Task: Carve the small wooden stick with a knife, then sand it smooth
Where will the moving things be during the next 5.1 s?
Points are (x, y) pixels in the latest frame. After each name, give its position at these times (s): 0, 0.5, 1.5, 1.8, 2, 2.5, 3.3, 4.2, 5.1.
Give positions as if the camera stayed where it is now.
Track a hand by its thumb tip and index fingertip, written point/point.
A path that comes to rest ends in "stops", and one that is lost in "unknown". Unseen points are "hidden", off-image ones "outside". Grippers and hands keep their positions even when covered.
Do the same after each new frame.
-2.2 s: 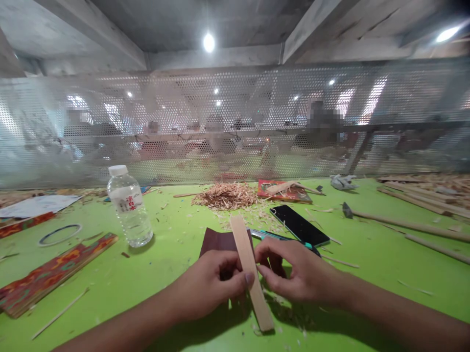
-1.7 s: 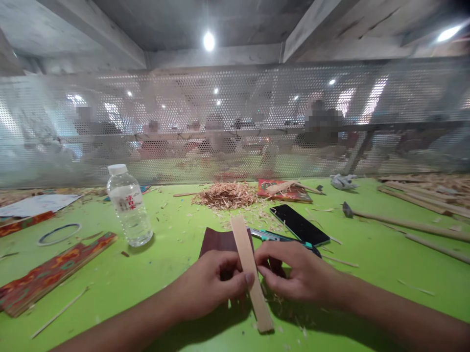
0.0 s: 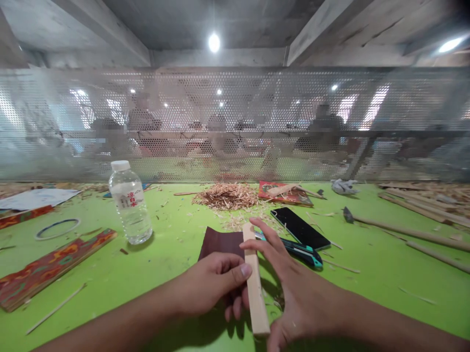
small flat wooden stick: (254, 278) (256, 285) (254, 283) (253, 284) (253, 285) (253, 302) (246, 309) (242, 304) (251, 297)
dark maroon sandpaper sheet: (230, 253) (230, 253) (238, 274) (238, 274) (238, 274) (236, 274) (236, 274) (234, 273) (239, 278)
left hand: (257, 265)/(250, 289) (262, 275)/(252, 305) (233, 277)/(244, 253) (232, 277)/(241, 250) (232, 278)/(240, 251) (231, 277)/(240, 251) (232, 277)/(240, 251) (230, 276)/(242, 253) (228, 288)/(240, 251)
right hand: outside/(242, 248) outside/(243, 263) (273, 347)/(239, 260) outside/(237, 267) outside/(235, 282) outside/(238, 323) outside/(237, 321) outside/(222, 281) outside/(240, 299)

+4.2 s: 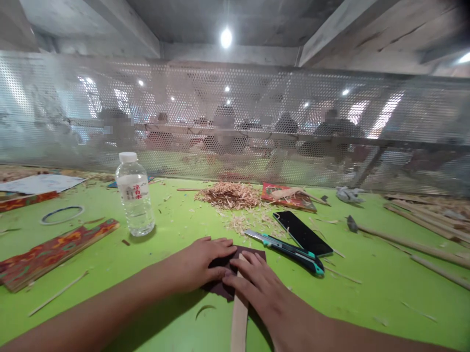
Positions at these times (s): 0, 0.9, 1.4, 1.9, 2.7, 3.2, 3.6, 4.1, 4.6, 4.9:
small flat wooden stick: (241, 304) (250, 298) (248, 293) (249, 289) (246, 314) (252, 290) (251, 307) (253, 304) (247, 311) (249, 306)
left hand: (230, 275)/(243, 253) (227, 287)/(241, 251) stops
right hand: outside/(222, 279) outside/(239, 299) outside/(248, 291) outside/(252, 307) outside/(249, 339) outside/(249, 322) outside/(249, 336) outside/(249, 335) outside/(242, 337) outside/(247, 325)

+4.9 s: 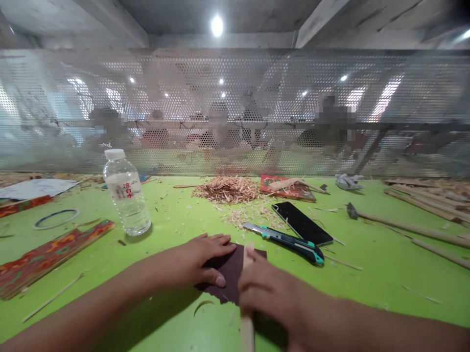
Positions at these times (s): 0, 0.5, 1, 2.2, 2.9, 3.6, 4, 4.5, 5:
small flat wooden stick: (248, 298) (250, 285) (252, 274) (254, 262) (251, 296) (253, 263) (253, 272) (254, 255) (250, 279)
dark maroon sandpaper sheet: (234, 274) (233, 274) (234, 275) (232, 287) (230, 292) (232, 291) (232, 290) (233, 290) (231, 293)
left hand: (225, 284)/(236, 246) (222, 288)/(235, 248) (228, 286)/(236, 246) (228, 303)/(239, 254) stops
right hand: outside/(246, 318) outside/(249, 321) (256, 339)/(237, 245) (253, 342)/(244, 261) outside/(237, 248) (251, 338)/(245, 265) (250, 328)/(246, 262) (249, 328)/(246, 262) (256, 347)/(243, 270)

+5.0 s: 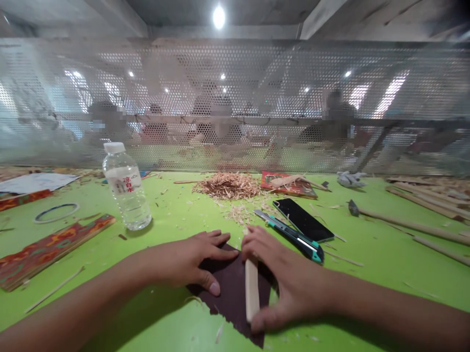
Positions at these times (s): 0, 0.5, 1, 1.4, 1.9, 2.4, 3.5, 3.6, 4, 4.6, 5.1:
small flat wooden stick: (251, 274) (252, 287) (254, 260) (257, 257) (258, 254) (254, 252) (250, 254) stops
right hand: (256, 340)/(244, 265) (257, 343)/(246, 261) (249, 318)/(247, 261) (249, 305)/(253, 259) (248, 305)/(255, 256) (247, 277)/(246, 264) (247, 273)/(243, 264) stops

